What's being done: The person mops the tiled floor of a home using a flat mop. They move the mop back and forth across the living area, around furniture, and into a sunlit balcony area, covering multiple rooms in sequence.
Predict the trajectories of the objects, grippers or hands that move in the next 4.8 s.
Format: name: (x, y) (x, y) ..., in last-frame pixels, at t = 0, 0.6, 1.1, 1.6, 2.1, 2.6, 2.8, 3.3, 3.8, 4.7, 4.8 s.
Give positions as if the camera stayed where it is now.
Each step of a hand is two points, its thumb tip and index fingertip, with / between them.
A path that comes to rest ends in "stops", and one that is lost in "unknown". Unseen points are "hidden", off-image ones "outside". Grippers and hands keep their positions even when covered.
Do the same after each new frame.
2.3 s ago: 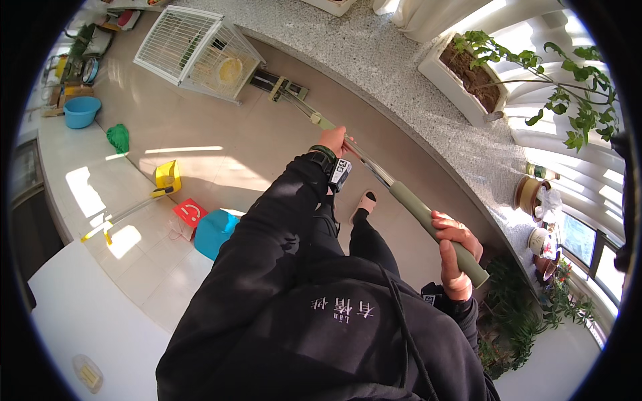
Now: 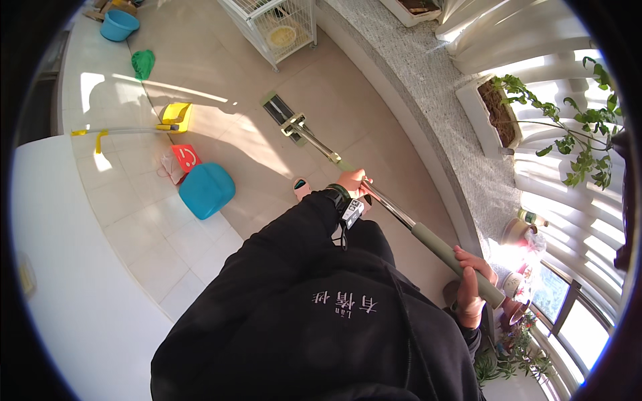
green flat mop: (369, 187) (310, 149) (262, 138) (271, 153) (262, 102) (178, 50) (142, 47) (126, 16) outside outside outside
left hand: (365, 173)/(365, 175) (319, 135)/(320, 138) (278, 121)/(277, 125) (291, 139)/(292, 143) (288, 101)/(292, 105) (216, 60)/(218, 62) (180, 55)/(179, 58) (152, 24)/(151, 25) (145, 0)/(143, 2) outside (182, 2)/(180, 5)
right hand: (468, 271)/(466, 266) (376, 237)/(374, 227) (325, 216)/(320, 210) (324, 219)/(321, 213) (365, 121)/(382, 119) (141, 12)/(158, 16) (97, 33)/(102, 35) (92, 11)/(101, 7) unknown

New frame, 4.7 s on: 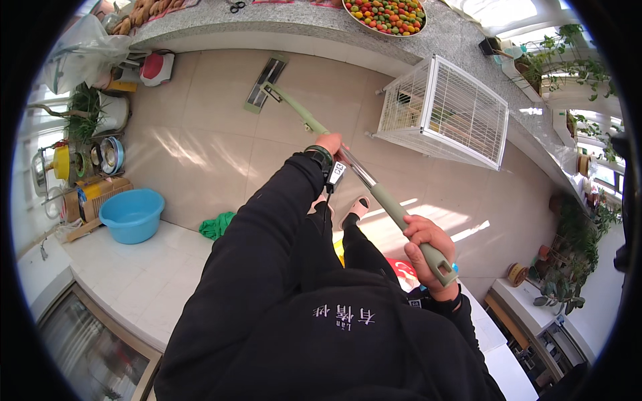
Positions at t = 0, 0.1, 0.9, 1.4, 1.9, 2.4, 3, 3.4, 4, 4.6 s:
green flat mop: (348, 157) (374, 181) (375, 199) (357, 222) (327, 194) (351, 225) (350, 212) (369, 241) (369, 233) (373, 240)
left hand: (339, 137)/(344, 144) (364, 159)/(369, 166) (375, 179)/(370, 185) (358, 197)/(357, 202) (330, 175)/(328, 186) (349, 203)/(349, 208) (348, 196)/(346, 208) (366, 221)/(368, 229) (369, 216)/(367, 225) (379, 222)/(373, 230)
right hand: (406, 247)/(414, 246) (436, 279)/(442, 280) (397, 315)/(402, 310) (397, 362)/(399, 354) (365, 307)/(370, 302) (412, 356)/(414, 349) (410, 324)/(416, 312) (435, 372)/(443, 358) (421, 346)/(425, 337) (390, 362)/(395, 354)

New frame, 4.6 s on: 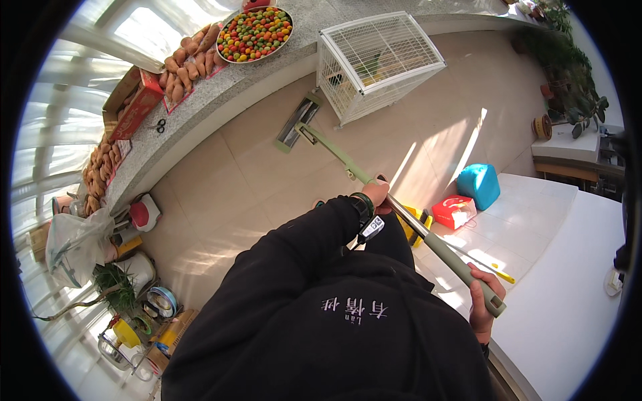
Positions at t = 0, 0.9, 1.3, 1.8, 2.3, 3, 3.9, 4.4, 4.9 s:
green flat mop: (392, 203) (397, 204) (498, 205) (527, 178) (534, 169) (534, 134) (504, 76) (505, 76) hidden
left hand: (391, 186)/(392, 195) (378, 196)/(381, 201) (481, 201)/(485, 208) (509, 174)/(508, 176) (516, 172)/(517, 175) (505, 142)/(502, 144) (508, 87)/(506, 87) (507, 88)/(508, 88) (542, 65)/(542, 65)
right hand: (476, 285)/(476, 275) (484, 237)/(481, 233) (570, 246)/(568, 242) (565, 243)/(568, 237) (584, 230)/(583, 231) (589, 173)/(585, 177) (575, 174)/(573, 171) (577, 153)/(574, 152) (579, 132)/(576, 132)

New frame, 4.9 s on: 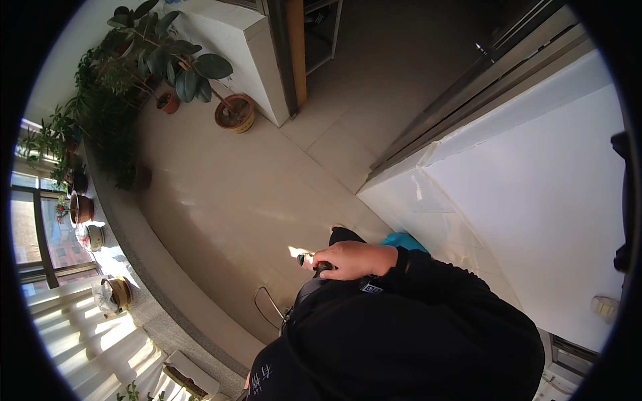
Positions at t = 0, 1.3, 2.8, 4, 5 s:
green flat mop: hidden (284, 62) outside outside outside
left hand: (260, 362)/(264, 365) (302, 59)/(306, 66) outside outside outside
right hand: (326, 275)/(319, 266) (373, 90)/(376, 90) (428, 91)/(427, 94) (468, 34)/(467, 37) (480, 13)/(481, 15)

